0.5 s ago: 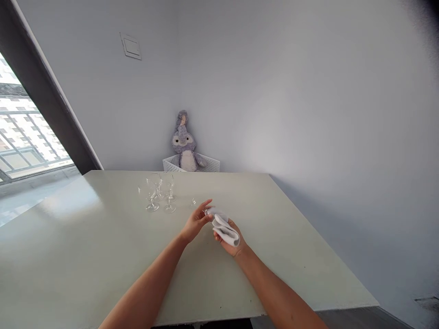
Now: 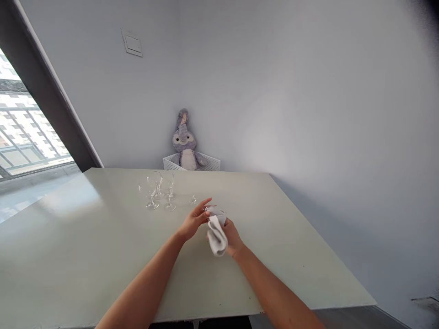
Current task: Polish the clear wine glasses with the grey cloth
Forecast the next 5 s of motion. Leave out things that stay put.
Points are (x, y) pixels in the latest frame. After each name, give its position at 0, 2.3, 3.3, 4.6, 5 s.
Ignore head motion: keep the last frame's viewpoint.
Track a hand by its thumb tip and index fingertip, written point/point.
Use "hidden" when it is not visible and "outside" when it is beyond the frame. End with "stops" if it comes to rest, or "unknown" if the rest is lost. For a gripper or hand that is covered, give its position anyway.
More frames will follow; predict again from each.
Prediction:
grey cloth: (217, 234) (219, 219) (218, 226) (208, 238) (208, 238)
clear wine glass: (210, 209) (230, 205) (213, 217) (256, 187) (256, 185)
left hand: (209, 211)/(212, 200) (219, 224)/(219, 222) (220, 224)/(208, 206) (214, 217)/(209, 202) (214, 216)/(212, 207)
right hand: (213, 221)/(209, 219) (225, 210)/(222, 207) (218, 221)/(217, 209) (252, 190)/(252, 190) (253, 190)/(254, 189)

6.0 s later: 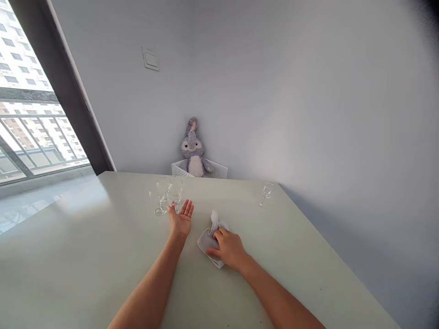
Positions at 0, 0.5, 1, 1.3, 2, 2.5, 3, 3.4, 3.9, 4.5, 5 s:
grey cloth: (213, 241) (212, 243) (233, 230) (245, 222) (223, 226) (221, 229) (225, 222) (224, 235) (227, 224) (240, 208) (225, 229)
clear wine glass: (175, 198) (192, 204) (195, 203) (203, 206) (214, 219) (214, 219) (214, 218) (215, 220) (219, 219) (213, 215) (222, 230)
left hand: (169, 206)/(175, 202) (186, 206)/(192, 208) (189, 206)/(193, 208) (196, 207)/(198, 207) (216, 219)/(218, 213) (213, 216)/(215, 207) (215, 220)/(221, 212) (217, 224)/(221, 212) (216, 223)/(219, 210) (218, 224)/(213, 203) (227, 238)/(229, 238)
right hand: (208, 251)/(214, 243) (209, 247)/(210, 234) unknown

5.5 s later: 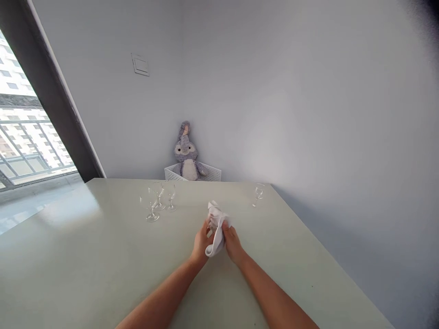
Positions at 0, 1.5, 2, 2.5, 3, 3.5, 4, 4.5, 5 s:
grey cloth: (217, 227) (223, 224) (211, 243) (211, 243) (211, 243) (211, 243) (207, 242) (225, 216) (222, 227)
clear wine glass: (214, 222) (195, 213) (210, 225) (242, 199) (246, 195) stops
clear wine glass: (170, 196) (170, 196) (170, 196) (170, 196) (170, 196) (170, 196) (171, 194) (191, 202) (200, 216)
left hand: (218, 228)/(213, 215) (196, 213)/(186, 202) (212, 230)/(198, 212) (218, 233)/(215, 220) (216, 231)/(216, 223) (173, 209)/(170, 209) (163, 199)/(170, 197) (187, 201)/(185, 200) (200, 216)/(197, 209)
right hand: (225, 220)/(216, 227) (224, 223)/(222, 220) (221, 225)/(223, 222) (239, 205)/(239, 206) (243, 200)/(244, 202) (229, 210)/(230, 221) (214, 227)/(217, 237) (227, 221)/(228, 216) (220, 228)/(222, 221)

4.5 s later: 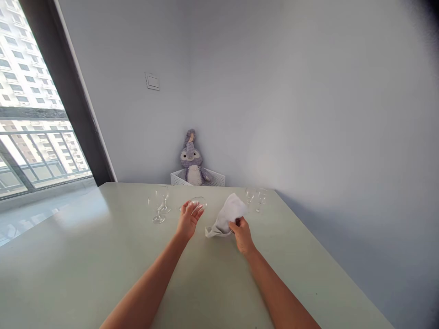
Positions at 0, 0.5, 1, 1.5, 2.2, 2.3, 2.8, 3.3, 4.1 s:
grey cloth: (227, 218) (224, 228) (216, 237) (215, 239) (213, 240) (213, 244) (214, 243) (217, 239) (214, 224)
clear wine glass: (195, 204) (203, 217) (205, 219) (211, 220) (209, 222) (209, 222) (210, 221) (213, 222) (208, 226)
left hand: (191, 203)/(190, 203) (204, 217)/(201, 211) (205, 220)/(204, 214) (213, 226)/(212, 213) (206, 221)/(209, 211) (206, 222)/(209, 211) (207, 222)/(207, 207) (205, 224)/(202, 210) (206, 231)/(205, 234)
right hand: (230, 223)/(230, 219) (222, 229)/(224, 222) (218, 229)/(214, 222) (218, 231)/(212, 226) (216, 232)/(211, 227) (215, 234)/(210, 228) (216, 232)/(210, 226) (222, 235)/(214, 229) (210, 236)/(204, 225)

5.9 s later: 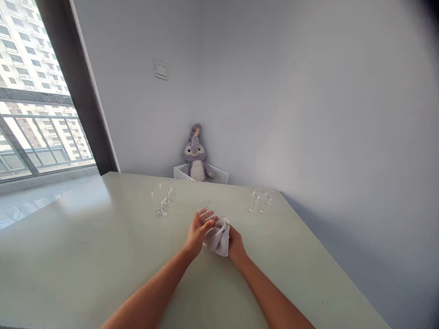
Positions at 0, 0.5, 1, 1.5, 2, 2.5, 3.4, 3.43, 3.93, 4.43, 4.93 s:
grey cloth: (218, 238) (218, 237) (214, 259) (214, 259) (214, 259) (209, 255) (228, 242) (228, 240) (218, 237) (217, 243) (217, 244)
clear wine glass: (206, 215) (201, 214) (219, 224) (242, 204) (243, 201) stops
clear wine glass: (158, 201) (158, 201) (158, 201) (158, 201) (158, 201) (158, 201) (200, 211) (204, 213) (213, 221) (209, 225) (212, 221)
left hand: (211, 219)/(207, 210) (209, 218)/(200, 208) (224, 234)/(218, 214) (215, 225)/(212, 214) (202, 217)/(200, 211) (160, 207)/(155, 208) (197, 210)/(197, 209) (200, 212)/(199, 210) (217, 226)/(216, 216) (213, 222)/(213, 212) (212, 220)/(213, 207)
right hand: (221, 233)/(218, 227) (214, 238)/(211, 235) (219, 230)/(217, 228) (238, 208)/(237, 210) (242, 208)/(242, 207) (203, 247)/(205, 241) (238, 219)/(236, 226) (238, 219)/(236, 226) (216, 236)/(213, 234) (218, 235)/(214, 238) (220, 232)/(217, 237)

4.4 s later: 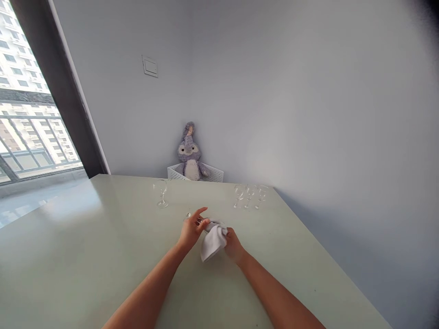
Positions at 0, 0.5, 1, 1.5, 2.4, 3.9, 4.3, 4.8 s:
grey cloth: (213, 241) (213, 243) (213, 242) (214, 238) (215, 231) (228, 218) (218, 222) (217, 234)
clear wine glass: (205, 224) (207, 220) (206, 221) (205, 220) (206, 220) (215, 222) (213, 224) (209, 220)
left hand: (209, 220)/(209, 210) (208, 219)/(208, 205) (208, 222)/(210, 208) (211, 228)/(211, 209) (202, 220)/(207, 213) (211, 227)/(213, 223) (208, 230)/(214, 230) (214, 221)/(209, 212)

